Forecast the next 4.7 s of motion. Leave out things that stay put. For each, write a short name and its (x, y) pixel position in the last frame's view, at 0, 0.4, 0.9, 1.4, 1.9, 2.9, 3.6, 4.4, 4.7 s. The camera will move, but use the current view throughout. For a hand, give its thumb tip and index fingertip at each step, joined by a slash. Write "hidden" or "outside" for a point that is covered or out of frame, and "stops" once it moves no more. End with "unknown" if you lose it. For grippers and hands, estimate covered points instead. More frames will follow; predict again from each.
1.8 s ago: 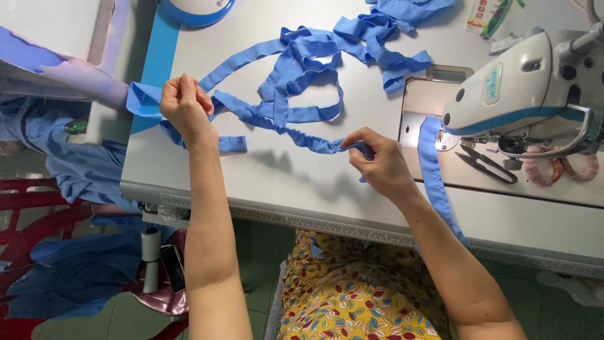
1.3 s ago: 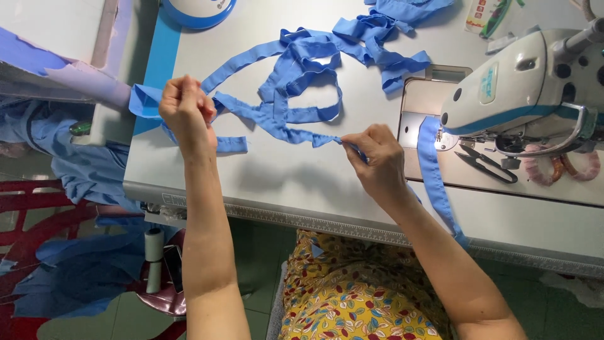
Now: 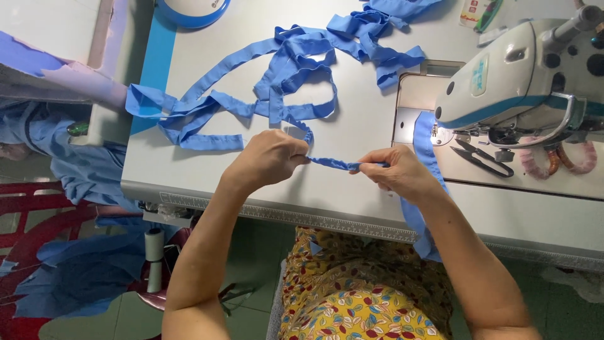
long gathered blue fabric strip: (347, 166) (333, 180) (343, 157) (345, 163) (370, 160) (357, 171) (362, 169) (399, 171) (395, 170)
left hand: (299, 155)/(311, 153) (278, 154)/(282, 159) (267, 153)/(270, 159) (258, 143)/(252, 149) (275, 138)/(272, 143) (274, 145)/(280, 149) (264, 149)/(263, 156) (270, 134)/(275, 115) (264, 140)/(264, 142)
right hand: (359, 169)/(353, 172) (344, 187)/(343, 177) (358, 171)/(349, 166) (363, 176)/(355, 178) (414, 171)/(405, 154) (334, 168)/(332, 167) (402, 177)/(390, 171) (306, 155)/(311, 135) (307, 151)/(306, 152)

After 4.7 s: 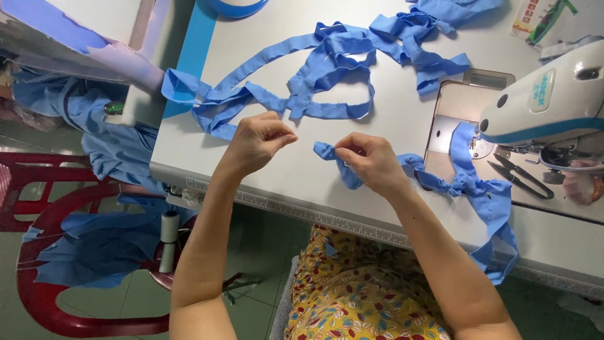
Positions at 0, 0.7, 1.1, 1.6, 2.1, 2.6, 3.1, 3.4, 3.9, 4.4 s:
long gathered blue fabric strip: (427, 179) (439, 185) (440, 186) (445, 193) (455, 198) (427, 192) (425, 196) (422, 196) (326, 202) (355, 203)
left hand: (295, 136)/(295, 139) (315, 110)/(318, 126) (319, 107)/(320, 121) (245, 76)/(250, 90) (263, 90)/(269, 100) (263, 74)/(271, 85) (269, 74)/(280, 83) (302, 114)/(303, 127) (254, 93)/(270, 104) (267, 101)/(281, 113)
right hand: (336, 151)/(335, 152) (343, 153)/(340, 148) (350, 149)/(342, 148) (360, 160)/(352, 154) (379, 164)/(383, 143) (325, 131)/(321, 128) (316, 134)/(310, 128) (330, 134)/(322, 129) (302, 169)/(293, 156) (315, 157)/(310, 151)

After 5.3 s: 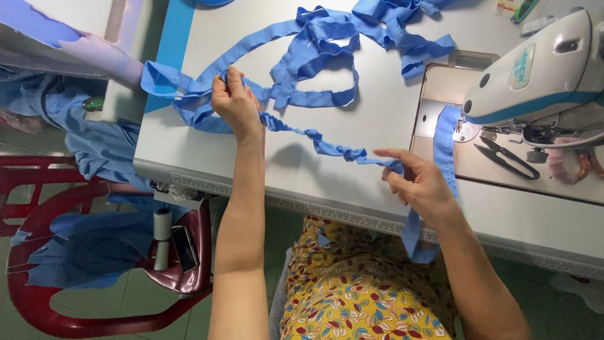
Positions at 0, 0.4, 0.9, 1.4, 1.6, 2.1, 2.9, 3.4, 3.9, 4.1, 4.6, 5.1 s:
long gathered blue fabric strip: (357, 156) (349, 127) (313, 144) (337, 145) (354, 142) (322, 114) (332, 134) (364, 164) (393, 163) (390, 156) (386, 181) (406, 179)
left hand: (230, 68)/(243, 76) (239, 66)/(250, 80) (232, 70)/(243, 81) (225, 62)/(235, 74) (200, 54)/(212, 64) (210, 59)/(219, 65) (183, 53)/(197, 60) (217, 48)/(227, 56) (331, 69)/(330, 79) (366, 98)/(363, 102) (382, 156)/(385, 150) (391, 149)/(392, 147)
right hand: (388, 177)/(378, 155) (353, 155)/(353, 133) (322, 144)/(313, 141) (351, 155)/(346, 150) (396, 172)/(379, 165) (322, 129)/(341, 104) (332, 139)/(330, 134) (409, 181)/(399, 177) (426, 183)/(423, 174) (372, 154)/(378, 140) (384, 175)/(388, 171) (413, 178)/(416, 167)

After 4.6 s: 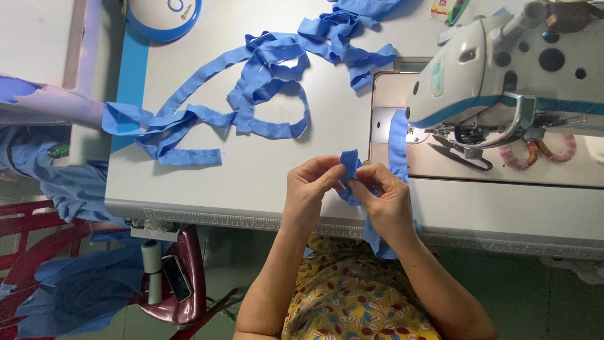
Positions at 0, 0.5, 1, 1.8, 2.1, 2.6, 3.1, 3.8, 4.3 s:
long gathered blue fabric strip: (349, 189) (368, 185) (338, 186) (310, 198) (341, 218) (343, 220) (361, 226) (367, 228) (375, 228)
left hand: (341, 165)/(345, 159) (350, 158)/(351, 155) (327, 156)/(323, 144) (319, 164)/(311, 153) (339, 174)/(335, 169) (328, 171)/(324, 148) (324, 155)/(318, 132) (282, 117)/(285, 119) (277, 105)/(282, 108)
right hand: (347, 183)/(351, 179) (375, 183)/(376, 172) (330, 179)/(332, 166) (335, 183)/(338, 155) (342, 172)/(339, 166) (332, 182)/(332, 180) (339, 185)/(338, 185) (343, 161)/(336, 167) (357, 157)/(346, 158)

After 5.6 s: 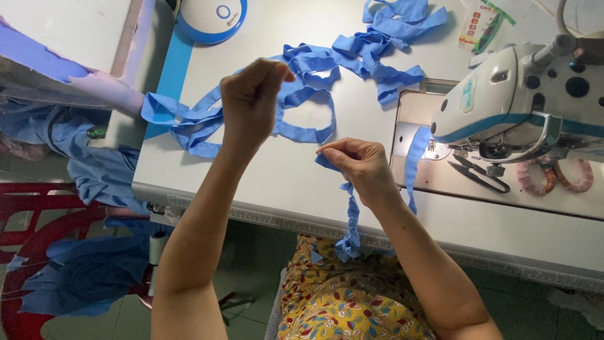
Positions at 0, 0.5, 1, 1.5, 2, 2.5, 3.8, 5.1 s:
long gathered blue fabric strip: (352, 222) (344, 209) (355, 161) (361, 176) (326, 168) (328, 157) (341, 156) (359, 158)
left hand: (286, 69)/(292, 82) outside/(238, 14) (181, 20)/(202, 30) (229, 52)/(241, 62) (298, 146)/(304, 145) (303, 140)/(303, 146) (247, 101)/(250, 102) (256, 106)/(258, 109)
right hand: (327, 152)/(320, 151) (331, 148)/(323, 143) (370, 173)/(364, 169) (378, 177)/(384, 151) (335, 174)/(328, 169) (332, 165)/(328, 156) (359, 161)/(350, 149) (394, 174)/(392, 164)

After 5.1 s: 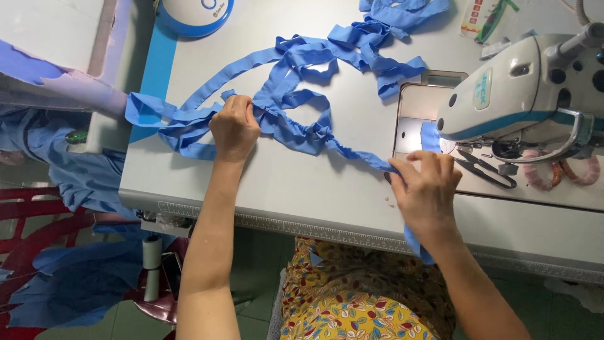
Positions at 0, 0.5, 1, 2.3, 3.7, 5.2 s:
long gathered blue fabric strip: (359, 156) (328, 139) (332, 132) (377, 153) (354, 153) (362, 197)
left hand: (247, 103)/(250, 106) (236, 96)/(242, 98) (250, 108)/(253, 112) (247, 111)/(252, 109) (263, 124)/(271, 126) (263, 127)/(266, 128)
right hand: (395, 173)/(393, 162) (343, 146)/(334, 142) (340, 139)/(332, 138) (327, 148)/(325, 141) (371, 170)/(372, 160) (333, 166)/(331, 166)

